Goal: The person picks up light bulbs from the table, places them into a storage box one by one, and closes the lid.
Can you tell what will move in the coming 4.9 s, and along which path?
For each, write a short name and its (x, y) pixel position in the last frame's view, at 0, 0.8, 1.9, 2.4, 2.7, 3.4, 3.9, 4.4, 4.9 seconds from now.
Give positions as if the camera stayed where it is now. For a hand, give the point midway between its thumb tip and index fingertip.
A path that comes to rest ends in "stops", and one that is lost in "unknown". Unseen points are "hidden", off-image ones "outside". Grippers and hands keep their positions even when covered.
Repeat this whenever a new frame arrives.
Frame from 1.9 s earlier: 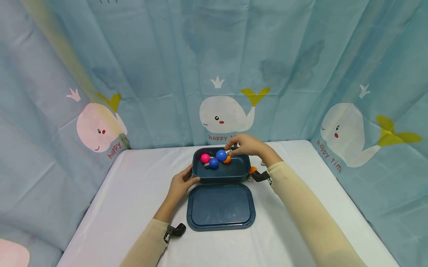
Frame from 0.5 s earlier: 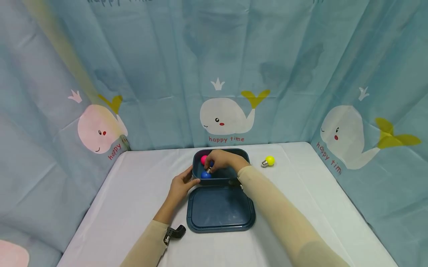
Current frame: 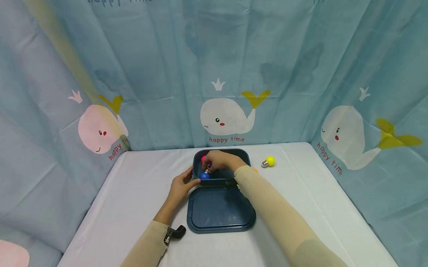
right hand: (201, 173) (207, 162) (238, 168) (248, 164) (252, 165) (252, 170) (251, 173) (254, 171) (258, 164)

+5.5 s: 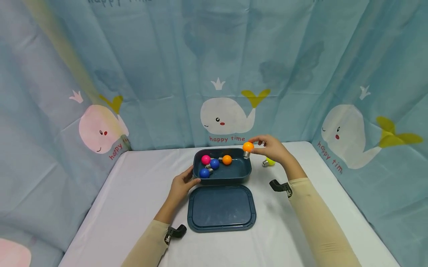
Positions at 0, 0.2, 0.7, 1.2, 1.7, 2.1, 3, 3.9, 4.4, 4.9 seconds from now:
orange light bulb: (248, 148) (241, 146) (227, 151) (223, 161) (223, 166) stops
right hand: (245, 148) (237, 145) (223, 150) (218, 160) (218, 165) (217, 163) (223, 159) (230, 174) (238, 168) (265, 159)

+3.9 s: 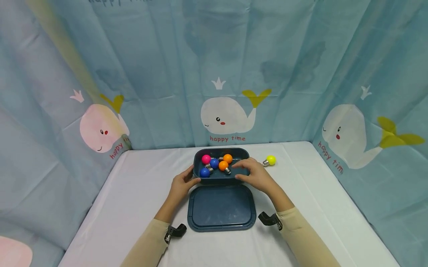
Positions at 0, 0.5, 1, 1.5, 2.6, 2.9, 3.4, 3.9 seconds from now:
yellow light bulb: (270, 161) (270, 161) (270, 161) (270, 161) (270, 159) (269, 159) (265, 156) (254, 156)
right hand: (230, 173) (239, 168) (265, 158) (270, 159) (270, 160) (269, 160) (265, 156) (254, 156)

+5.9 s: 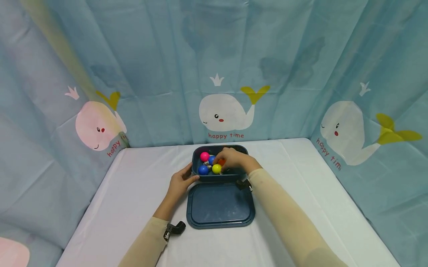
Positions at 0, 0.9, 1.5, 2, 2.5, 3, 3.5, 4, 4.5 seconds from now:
left hand: (190, 170) (190, 170) (191, 170) (191, 170) (190, 171) (188, 186) (182, 198) (182, 204) (184, 203)
right hand: (212, 168) (211, 163) (216, 165) (225, 174) (235, 179) (244, 188) (248, 194) (248, 200) (249, 200)

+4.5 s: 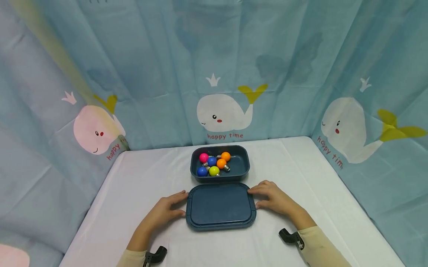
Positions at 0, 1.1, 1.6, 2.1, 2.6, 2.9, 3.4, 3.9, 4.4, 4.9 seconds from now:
dark blue box lid: (221, 205) (221, 188) (220, 186) (222, 180) (222, 180) (222, 181) (221, 180) (221, 180) (220, 176) (220, 168)
left hand: (183, 206) (180, 193) (178, 191) (182, 192) (182, 195) (182, 194) (182, 193) (182, 192) (183, 187) (184, 177)
right hand: (248, 201) (254, 189) (253, 182) (255, 180) (254, 184) (254, 185) (252, 184) (252, 183) (250, 179) (247, 172)

